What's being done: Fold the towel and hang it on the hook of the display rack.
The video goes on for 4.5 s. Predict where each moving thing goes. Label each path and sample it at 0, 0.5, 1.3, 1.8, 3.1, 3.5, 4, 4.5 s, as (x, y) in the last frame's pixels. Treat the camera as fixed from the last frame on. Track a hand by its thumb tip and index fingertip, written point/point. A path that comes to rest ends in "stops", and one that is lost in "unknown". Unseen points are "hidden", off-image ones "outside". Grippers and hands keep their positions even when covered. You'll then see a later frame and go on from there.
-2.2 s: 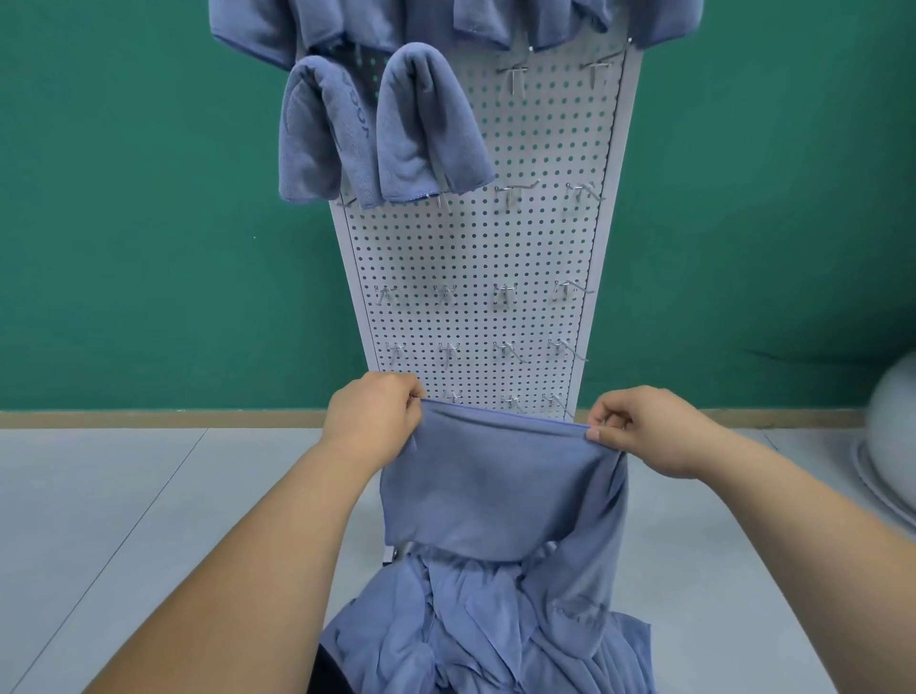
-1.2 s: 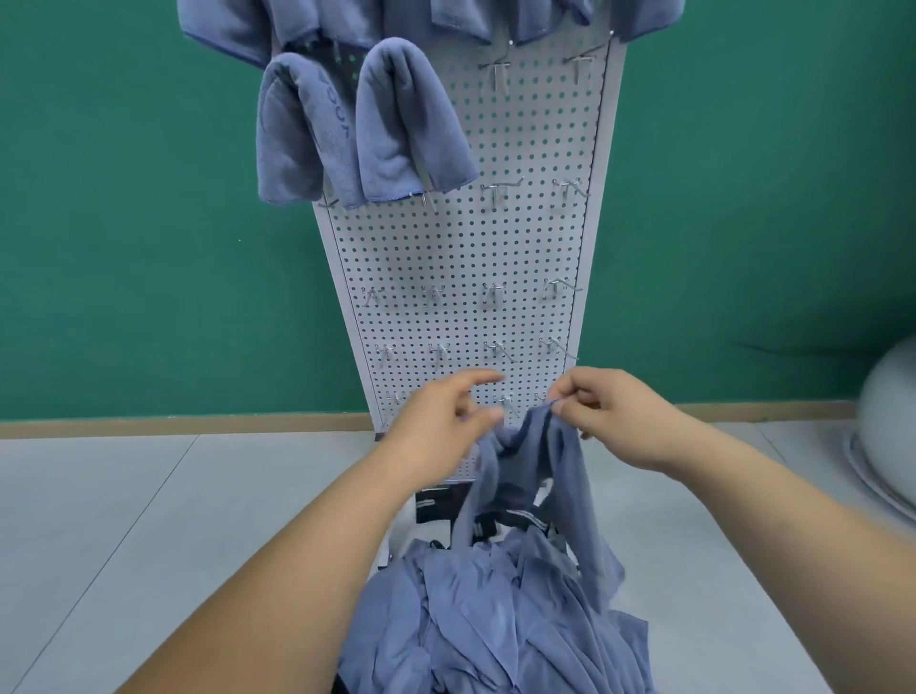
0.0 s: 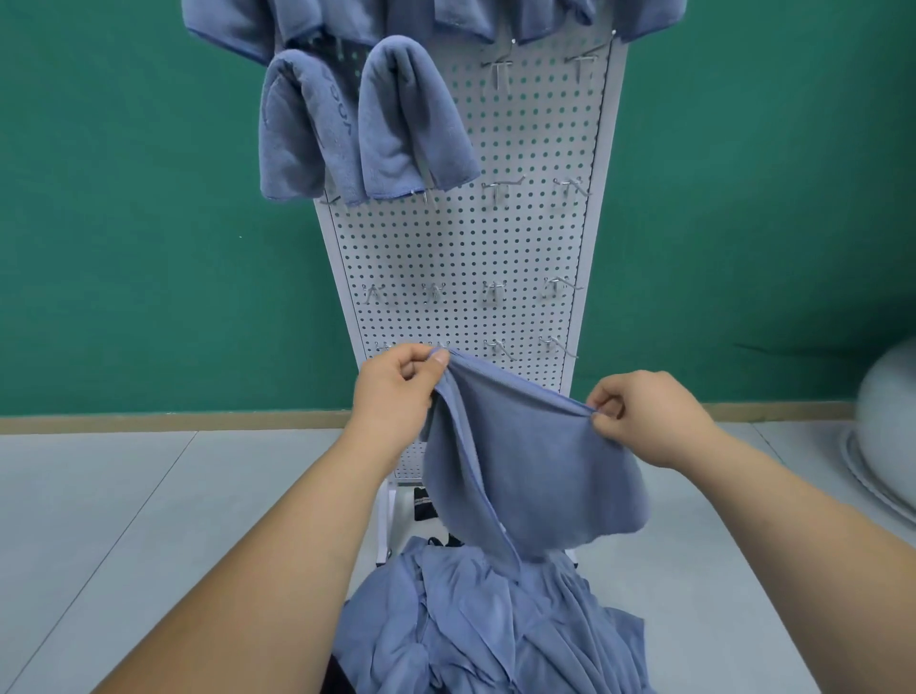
blue towel: (527, 465) (537, 471) (510, 508) (525, 506) (495, 449) (500, 434) (499, 441) (518, 443)
left hand: (441, 352)/(445, 363) (411, 381)/(414, 369) (511, 416)/(523, 393) (515, 408)/(515, 393) (378, 362)/(379, 361) (376, 372)/(376, 372) (365, 365)/(367, 374) (394, 360)/(396, 375)
right hand: (605, 421)/(595, 420) (607, 385)/(603, 383) (533, 417)/(550, 423) (523, 420)/(529, 422) (619, 402)/(623, 400) (631, 373)/(642, 379) (632, 364)/(631, 380) (631, 351)/(629, 370)

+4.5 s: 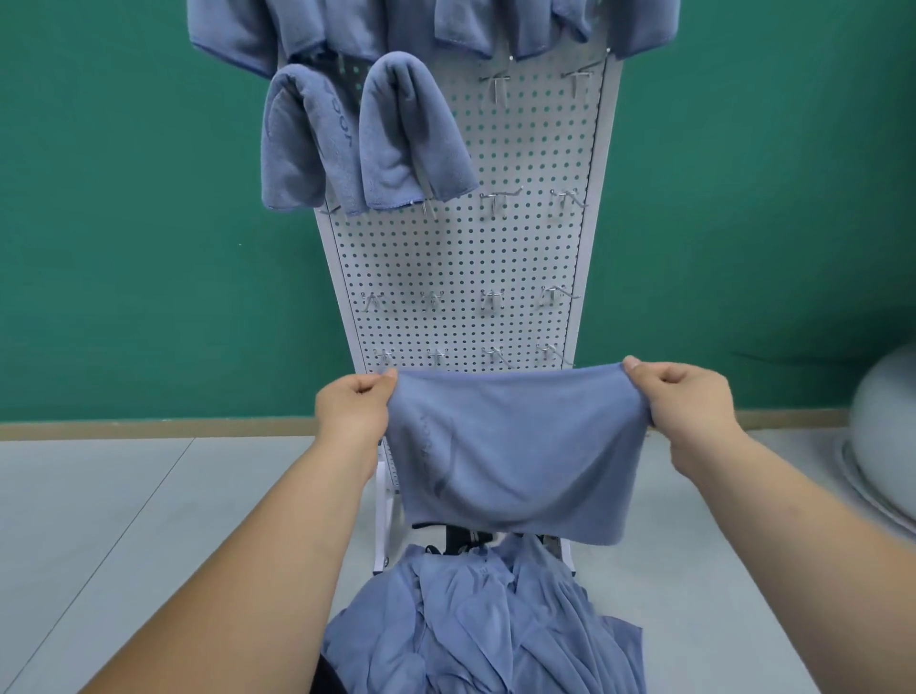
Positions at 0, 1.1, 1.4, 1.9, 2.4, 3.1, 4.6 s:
blue towel: (515, 451) (518, 489) (536, 461) (503, 456) (533, 501) (487, 438) (526, 432)
left hand: (392, 368)/(394, 383) (497, 412)/(514, 401) (469, 434)/(467, 430) (456, 410)/(457, 401) (512, 435)/(509, 401) (424, 348)/(430, 342) (437, 431)/(443, 400)
right hand: (627, 359)/(625, 379) (523, 407)/(523, 404) (554, 385)/(551, 386) (578, 425)/(584, 427) (534, 426)/(542, 424) (564, 495)/(578, 481) (613, 422)/(607, 389)

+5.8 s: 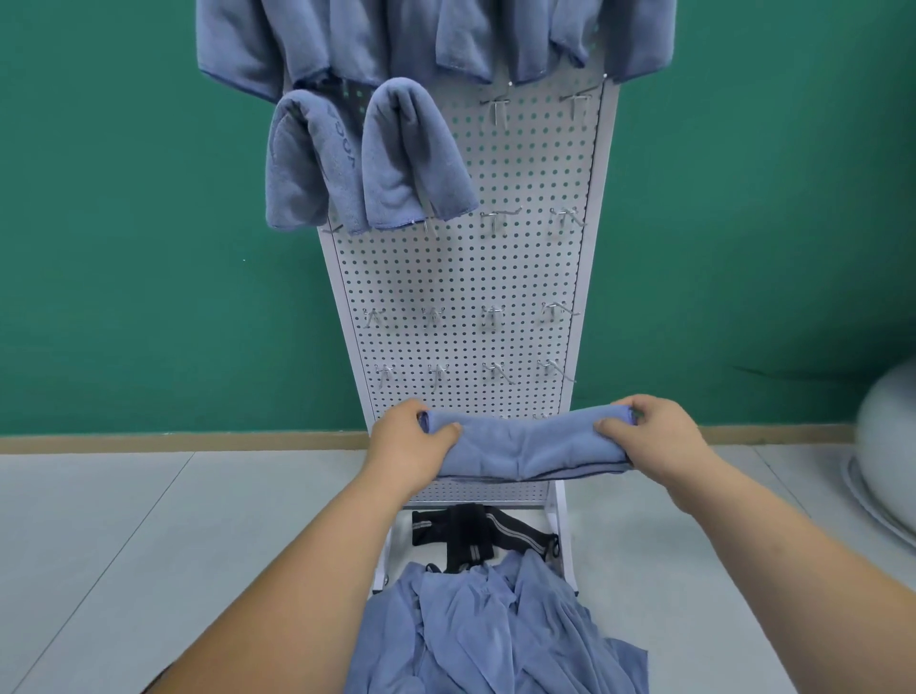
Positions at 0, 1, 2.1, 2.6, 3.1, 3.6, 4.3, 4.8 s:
blue towel: (527, 445) (507, 310) (509, 100) (511, 146) stops
blue towel: hidden hidden hidden hidden hidden (467, 640) (494, 516) (514, 514)
left hand: (454, 424)/(426, 434) (493, 309)/(484, 309) (468, 102)/(470, 100) (494, 217)/(472, 169) (450, 561)/(449, 507) (441, 652)/(443, 599) (486, 451)/(483, 451) (477, 428)/(472, 432)
right hand: (604, 423)/(607, 424) (505, 331)/(525, 307) (540, 95)/(533, 93) (531, 210)/(560, 158) (514, 569)/(514, 513) (493, 675)/(493, 657) (509, 452)/(501, 439) (552, 458)/(538, 454)

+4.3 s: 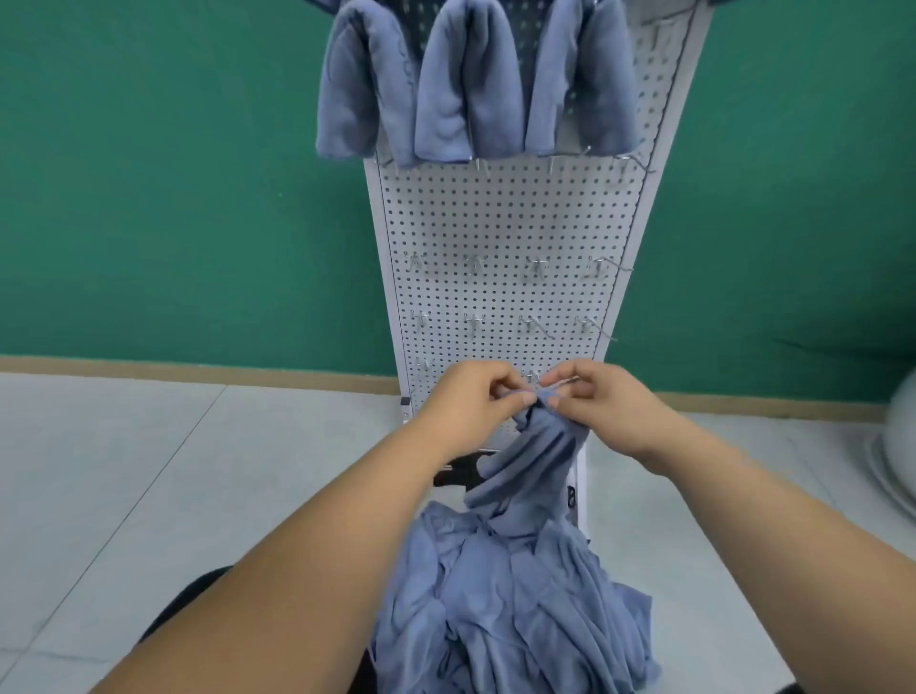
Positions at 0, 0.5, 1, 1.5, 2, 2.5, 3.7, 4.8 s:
blue towel: (532, 461) (552, 461) (539, 451) (529, 425) (536, 412) (559, 463) (567, 460) (579, 482)
left hand: (529, 399)/(525, 399) (521, 376)/(516, 381) (520, 364)/(519, 367) (475, 338)/(474, 343) (407, 314)/(406, 323) (563, 399)/(564, 386) (503, 382)/(504, 383) (580, 393)/(580, 367)
right hand: (551, 402)/(545, 389) (593, 411)/(579, 406) (578, 387)/(581, 408) (637, 399)/(646, 410) (666, 396)/(663, 395) (569, 394)/(573, 396) (627, 381)/(610, 383) (576, 390)/(576, 372)

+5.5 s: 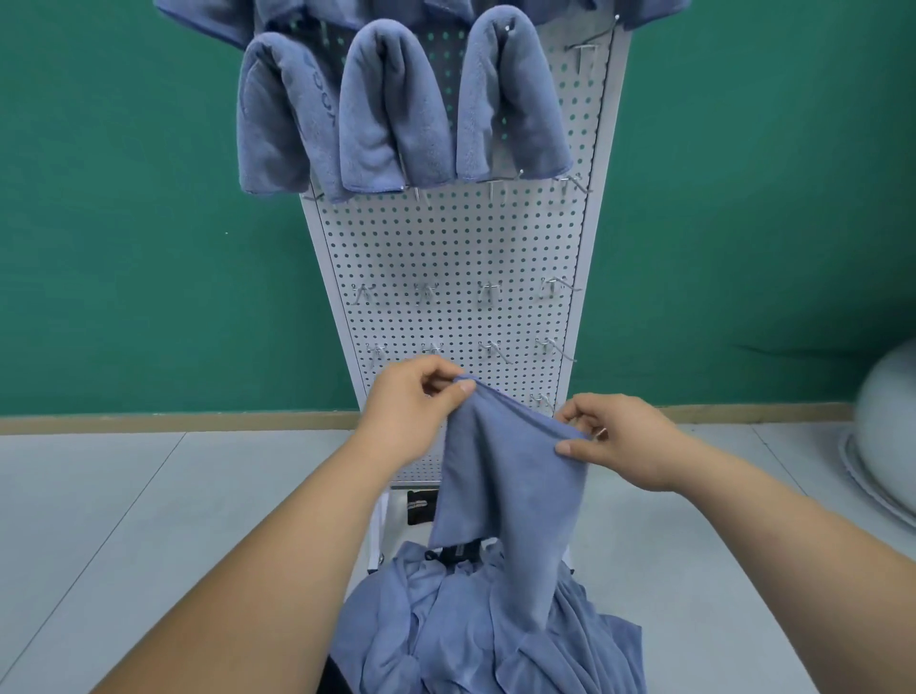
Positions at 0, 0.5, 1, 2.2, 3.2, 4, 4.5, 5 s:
blue towel: (515, 484) (487, 432) (505, 462) (517, 469) (536, 460) (522, 498) (492, 460) (488, 432)
left hand: (467, 386)/(467, 383) (399, 373)/(400, 371) (398, 385)/(397, 380) (510, 405)/(510, 404) (462, 399)/(461, 395) (496, 437)/(497, 404) (464, 370)/(480, 358) (397, 349)/(405, 338)
right hand: (557, 448)/(563, 434) (605, 407)/(620, 408) (623, 387)/(626, 371) (521, 399)/(516, 399) (564, 392)/(559, 400) (526, 431)/(531, 428) (521, 505)/(536, 479) (571, 495)/(593, 470)

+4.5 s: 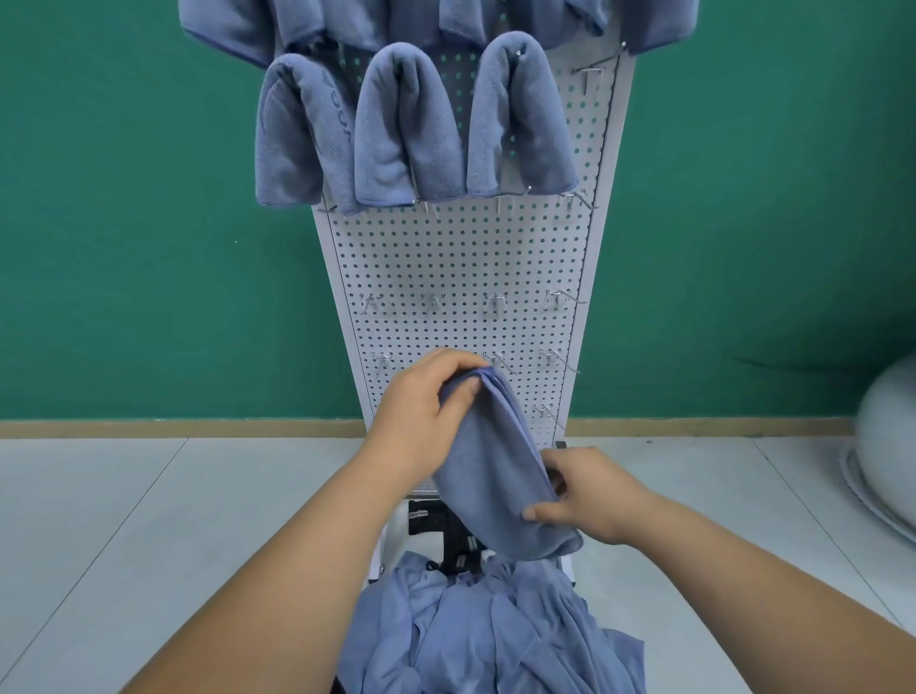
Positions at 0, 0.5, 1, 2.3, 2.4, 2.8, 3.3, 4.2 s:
blue towel: (498, 469) (493, 442) (525, 429) (537, 414) (536, 419) (542, 428) (543, 397) (637, 149)
left hand: (472, 380)/(488, 369) (406, 358)/(413, 347) (408, 373)/(394, 376) (436, 385)/(428, 402) (434, 389)/(426, 401) (454, 399)/(438, 413) (527, 411)/(522, 402) (626, 160)/(599, 128)
right hand: (526, 515)/(541, 489) (576, 505)/(597, 481) (613, 397)/(612, 397) (625, 394)/(626, 380) (620, 415)/(619, 395) (618, 419)/(629, 418) (544, 417)/(563, 393) (660, 161)/(682, 141)

